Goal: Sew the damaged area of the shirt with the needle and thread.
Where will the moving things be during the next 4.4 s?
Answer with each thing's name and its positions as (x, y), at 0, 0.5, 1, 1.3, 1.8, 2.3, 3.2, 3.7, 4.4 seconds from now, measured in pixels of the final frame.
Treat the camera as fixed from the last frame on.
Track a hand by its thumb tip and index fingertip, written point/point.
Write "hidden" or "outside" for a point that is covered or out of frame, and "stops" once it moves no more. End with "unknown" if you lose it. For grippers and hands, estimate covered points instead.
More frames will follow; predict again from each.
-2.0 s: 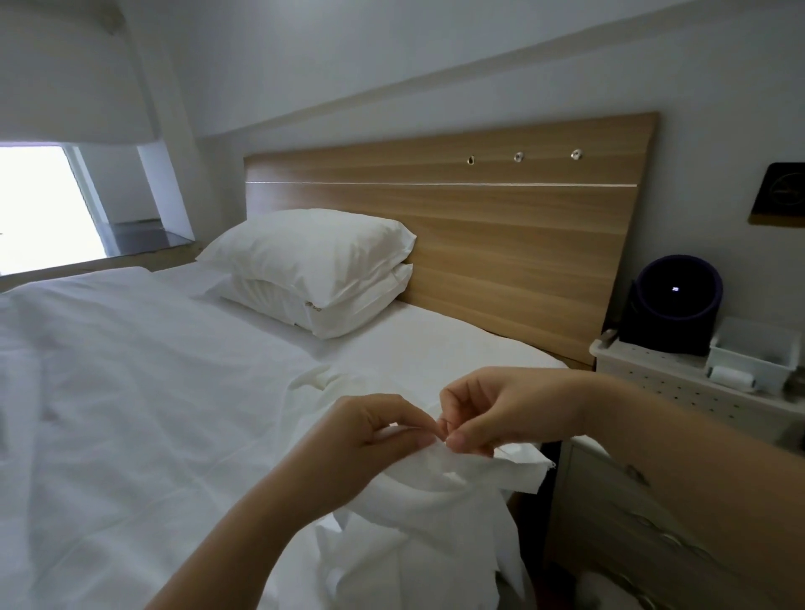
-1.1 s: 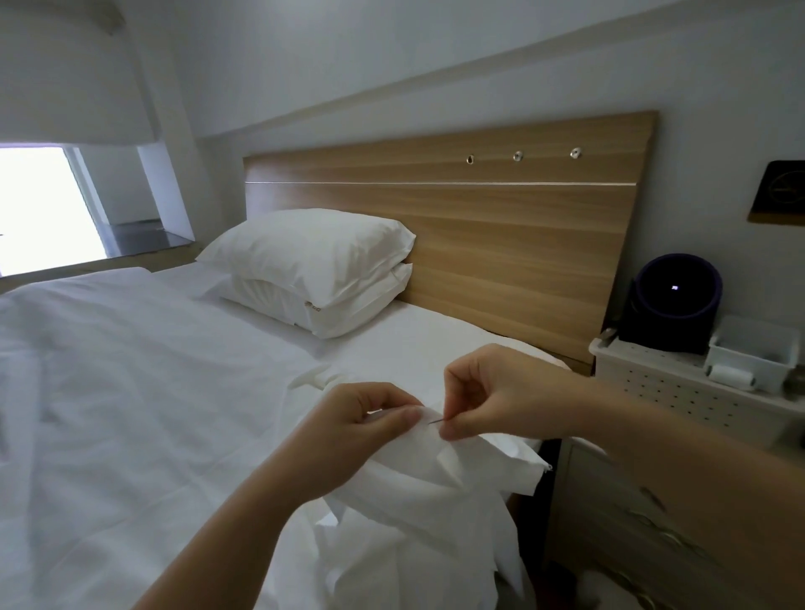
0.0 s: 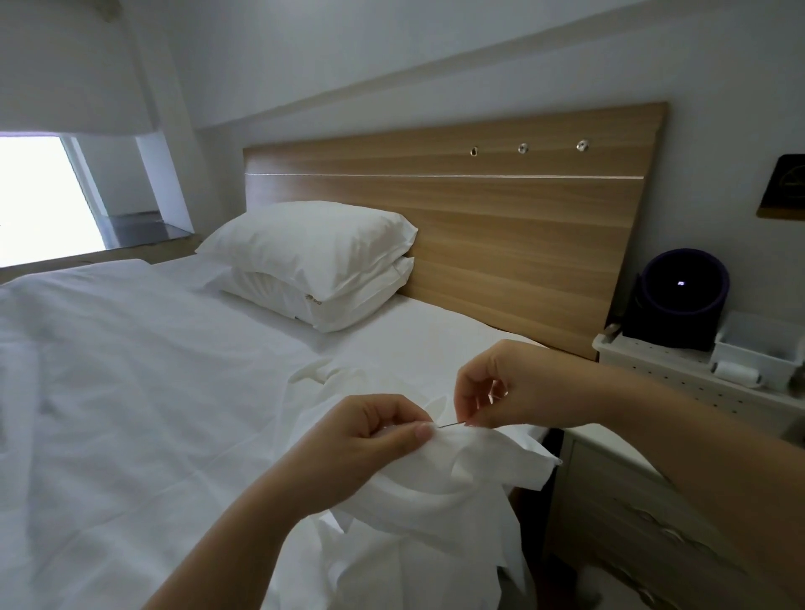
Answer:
sewing needle with white thread: (450, 425) (454, 424) (449, 425) (443, 420) (427, 426) (549, 252) (589, 291) (471, 341) (468, 330)
left hand: (436, 428)/(441, 441) (438, 424)/(441, 440) (444, 428)/(449, 440) (443, 421)/(445, 436) (432, 400)/(444, 415) (411, 395)/(417, 412) (383, 397)/(392, 409) (407, 395)/(413, 412) (412, 407)/(425, 421)
right hand: (459, 423)/(459, 422) (455, 424)/(456, 422) (445, 417)/(441, 422) (439, 413)/(434, 413) (430, 425)/(417, 415) (518, 265)/(516, 267) (624, 274)/(603, 284) (468, 345)/(476, 343) (458, 355)/(474, 341)

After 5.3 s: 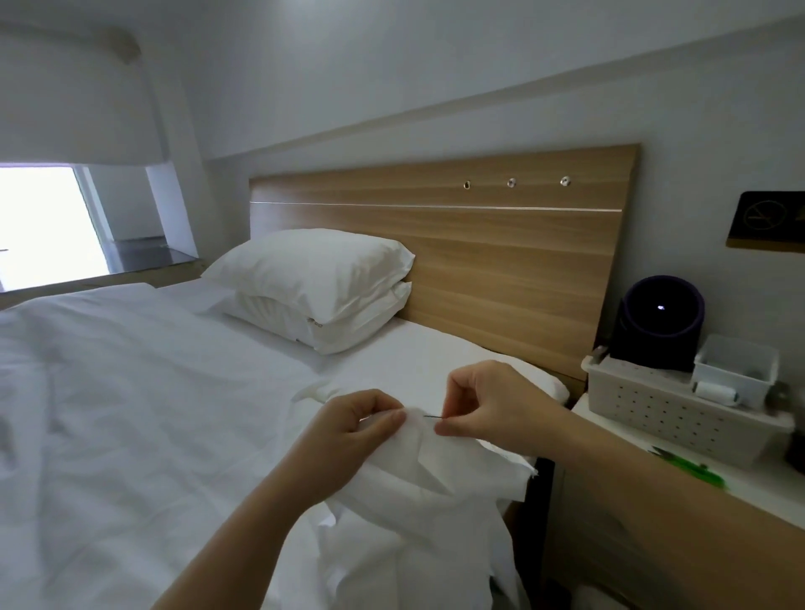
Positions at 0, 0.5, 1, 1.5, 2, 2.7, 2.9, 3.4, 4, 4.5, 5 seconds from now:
white shirt: (409, 509) (403, 515) (393, 525) (394, 521) (392, 521) (398, 522) (396, 524) (405, 517) (410, 511) (409, 506) (416, 510)
sewing needle with white thread: (433, 416) (464, 404) (423, 436) (423, 439) (422, 433) (417, 431) (416, 419) (414, 387) (476, 337) (503, 355) (444, 403)
left hand: (402, 410)/(413, 421) (411, 429)/(418, 444) (406, 429)/(419, 438) (405, 427)/(420, 436) (405, 424)/(419, 430) (405, 426)/(415, 434) (405, 426)/(419, 432) (411, 417)/(424, 420) (412, 420)/(427, 430) (414, 414)/(430, 428) (431, 422)/(448, 430)
right hand: (433, 431)/(445, 426) (462, 415)/(472, 413) (421, 444)/(428, 432) (420, 447)/(431, 433) (420, 440)/(433, 430) (415, 433)/(431, 427) (406, 419)/(419, 418) (399, 427)/(417, 412) (459, 348)/(457, 352) (513, 351)/(515, 359) (457, 426)/(461, 422)

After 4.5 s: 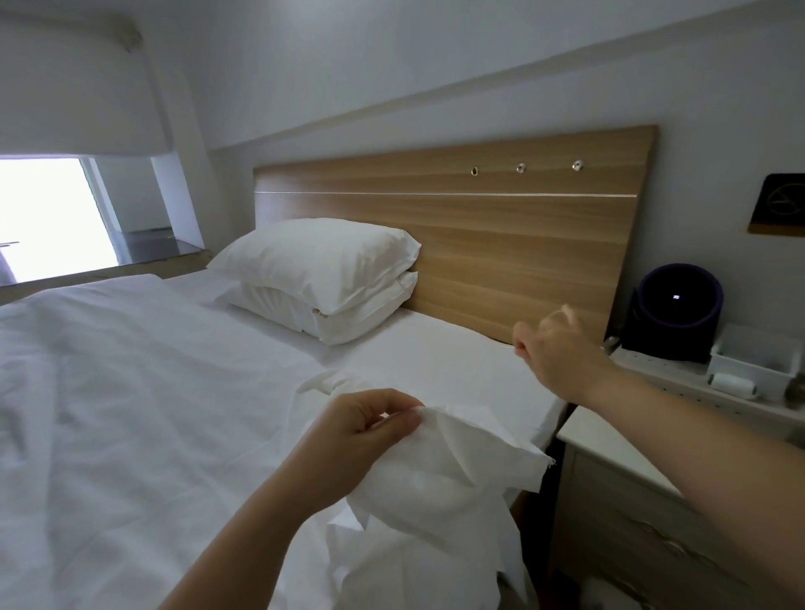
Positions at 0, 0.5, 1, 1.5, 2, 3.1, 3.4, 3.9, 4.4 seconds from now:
white shirt: (415, 503) (422, 507) (438, 489) (444, 478) (491, 409) (478, 456) (483, 362) (399, 198) (428, 421)
sewing needle with white thread: (512, 346) (451, 397) (492, 372) hidden hidden (533, 350) (502, 232) outside (496, 337)
left hand: (420, 409)/(437, 423) (438, 416)/(455, 425) (467, 418)/(482, 424) (466, 396)/(477, 408) (469, 275)/(473, 289) (484, 368)/(493, 377) (430, 275)/(435, 285) outside (455, 364)/(458, 376)
right hand: (522, 342)/(525, 351) (465, 420)/(469, 417) (491, 393)/(501, 383) (497, 444)/(505, 438) (537, 253)/(553, 254) (531, 356)/(544, 359) (479, 262)/(490, 257) outside (496, 346)/(509, 348)

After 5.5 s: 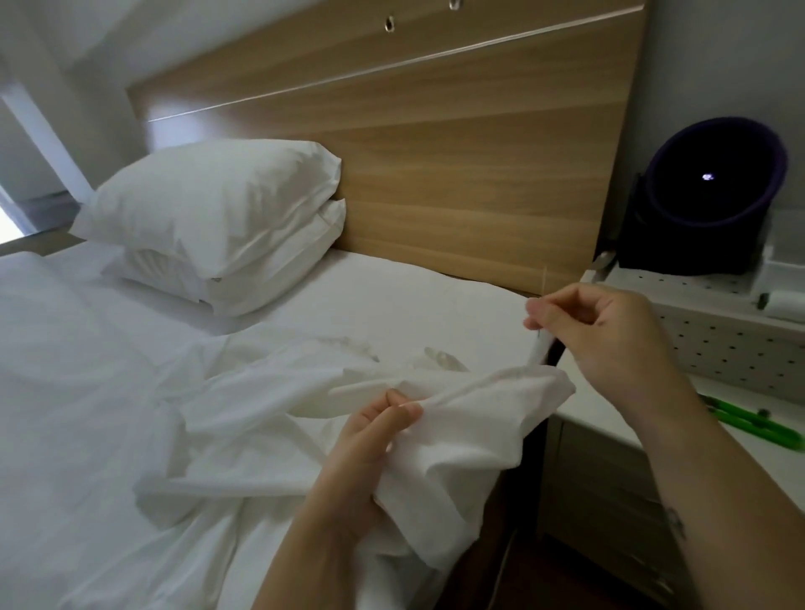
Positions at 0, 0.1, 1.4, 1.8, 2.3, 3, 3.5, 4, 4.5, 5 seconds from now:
white shirt: (340, 447) (342, 446) (295, 454) (264, 460) (278, 453) (269, 500) (252, 500) (233, 489) (220, 507) (224, 503)
sewing needle with white thread: (543, 282) (511, 303) hidden hidden hidden (458, 471) (436, 384) (430, 372) (436, 445) (438, 454)
left hand: (424, 412)/(408, 426) (430, 413)/(418, 428) (430, 429)/(449, 432) (424, 460)/(453, 443) (450, 472)/(480, 471) (426, 492)/(459, 505) (409, 467)/(446, 480) (403, 449)/(402, 468) (404, 467)/(403, 483) (404, 462)/(405, 476)
right hand: (525, 297)/(521, 311) (502, 308)/(496, 328) (445, 164)/(449, 180) (398, 109)/(415, 122) (361, 182)/(373, 190) (476, 491)/(473, 481) (444, 405)/(454, 395) (440, 388)/(445, 382) (436, 408)/(423, 427) (438, 409)/(422, 427)

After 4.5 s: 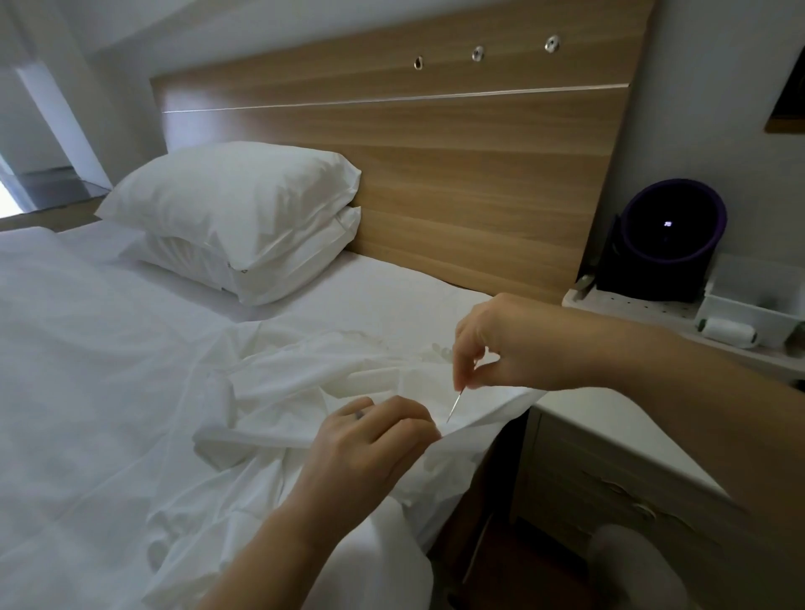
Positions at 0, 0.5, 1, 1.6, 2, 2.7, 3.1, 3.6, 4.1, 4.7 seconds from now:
white shirt: (308, 434) (310, 432) (308, 434) (310, 427) (313, 423) (369, 437) (362, 432) (361, 433) (362, 458) (353, 472)
sewing needle with white thread: (454, 405) (454, 412) (451, 406) (437, 390) (455, 338) (497, 222) (563, 279) (502, 317) (429, 362) (423, 385)
left hand: (433, 416)/(432, 427) (434, 413)/(433, 423) (436, 411)/(434, 417) (418, 391)/(428, 399) (429, 377)/(439, 385) (403, 362)/(412, 372) (388, 368)/(397, 376) (378, 366)/(390, 375) (409, 376)/(418, 376) (406, 380)/(421, 385)
right hand: (455, 380)/(445, 392) (456, 381)/(444, 394) (452, 375)/(440, 388) (436, 386)/(416, 381) (420, 387)/(415, 377) (502, 200)/(498, 215) (602, 273)/(580, 271) (680, 305)/(647, 296) (437, 369)/(432, 369) (428, 389)/(424, 384)

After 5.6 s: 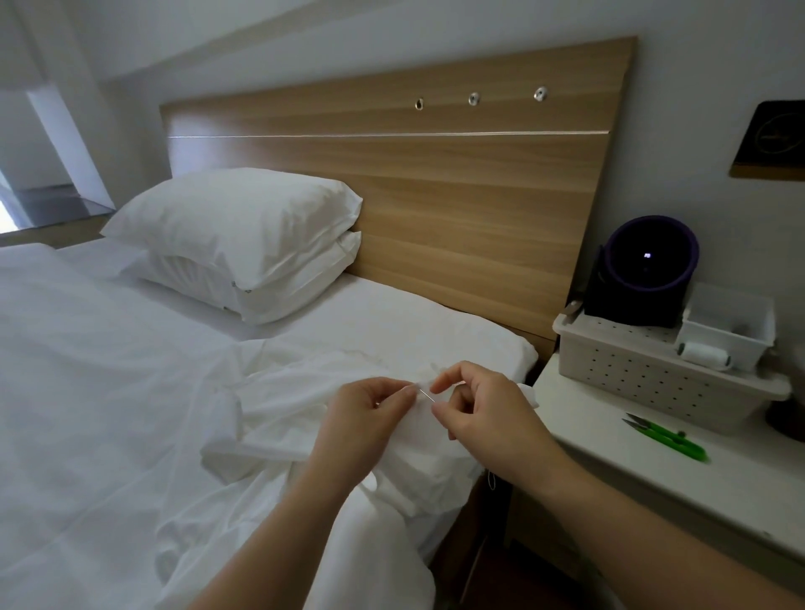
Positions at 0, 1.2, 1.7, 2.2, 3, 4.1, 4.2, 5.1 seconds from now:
white shirt: (377, 478) (314, 451) (312, 446) (313, 439) (320, 431) (306, 434) (307, 433) (364, 469)
sewing needle with white thread: (426, 395) hidden (431, 392) (437, 390) (491, 301) (431, 398) (432, 381) (429, 395)
left hand: (413, 387)/(426, 390) (426, 394)/(440, 395) (421, 394)/(433, 397) (421, 398)/(434, 401) (422, 399)/(432, 412) (413, 400)/(427, 408) stops
right hand: (428, 395)/(428, 390) (412, 392)/(427, 385) (425, 371)/(420, 394) (436, 380)/(437, 387) (499, 290)/(509, 296) (435, 414)/(440, 402) (434, 400)/(442, 389) (430, 409)/(441, 399)

